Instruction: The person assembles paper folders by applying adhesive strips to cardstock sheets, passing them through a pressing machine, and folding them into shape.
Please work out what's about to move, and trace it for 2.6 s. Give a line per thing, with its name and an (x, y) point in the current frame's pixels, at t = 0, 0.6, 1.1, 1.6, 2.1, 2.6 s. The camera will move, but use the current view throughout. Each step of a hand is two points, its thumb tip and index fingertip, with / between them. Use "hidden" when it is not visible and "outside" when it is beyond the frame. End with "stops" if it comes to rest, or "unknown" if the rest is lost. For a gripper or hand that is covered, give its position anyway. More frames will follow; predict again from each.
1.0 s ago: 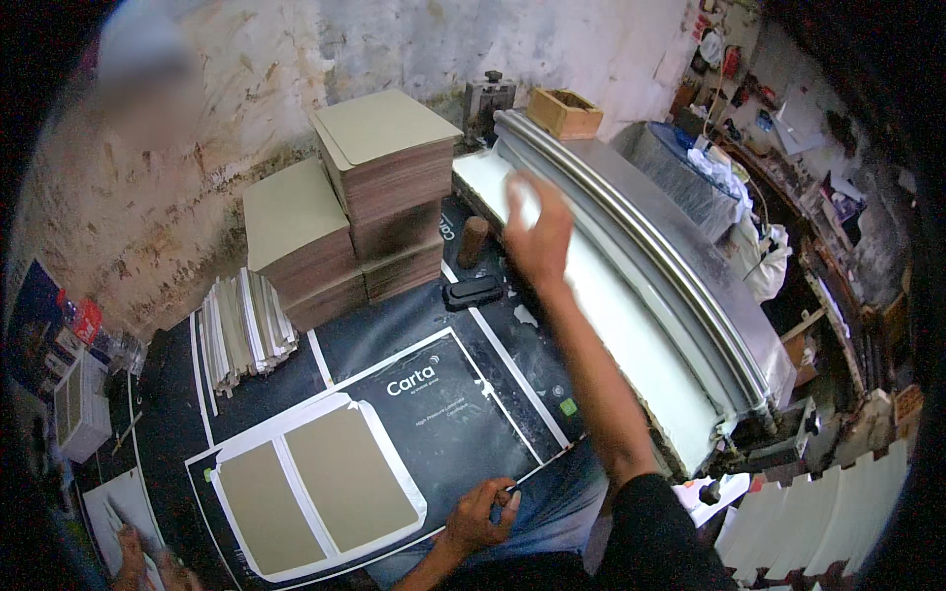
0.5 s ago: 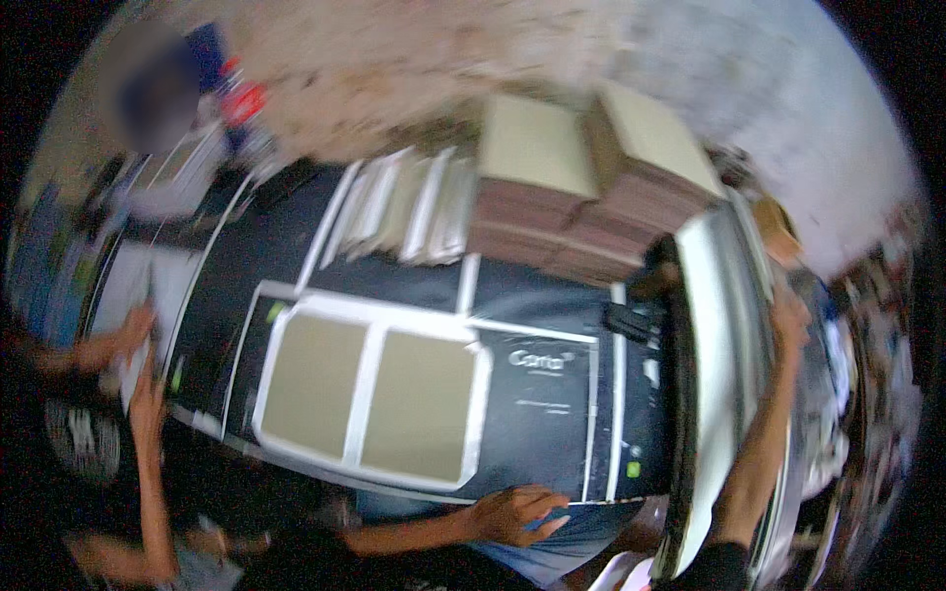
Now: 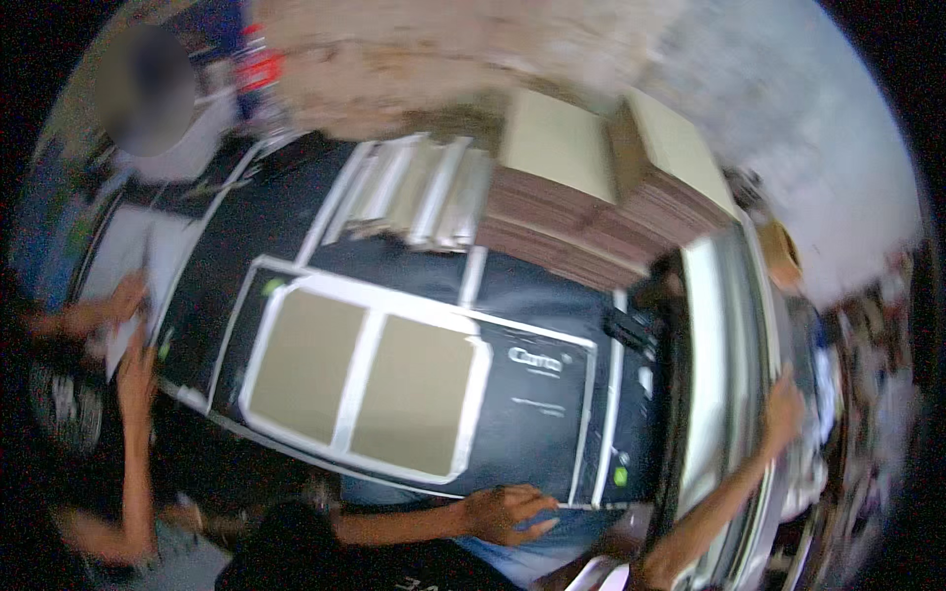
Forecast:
right hand: (778, 382)/(793, 364) (752, 431)/(779, 442) (734, 476)/(768, 492) (724, 495)/(761, 510) (736, 447)/(773, 462) (641, 380)/(643, 380)

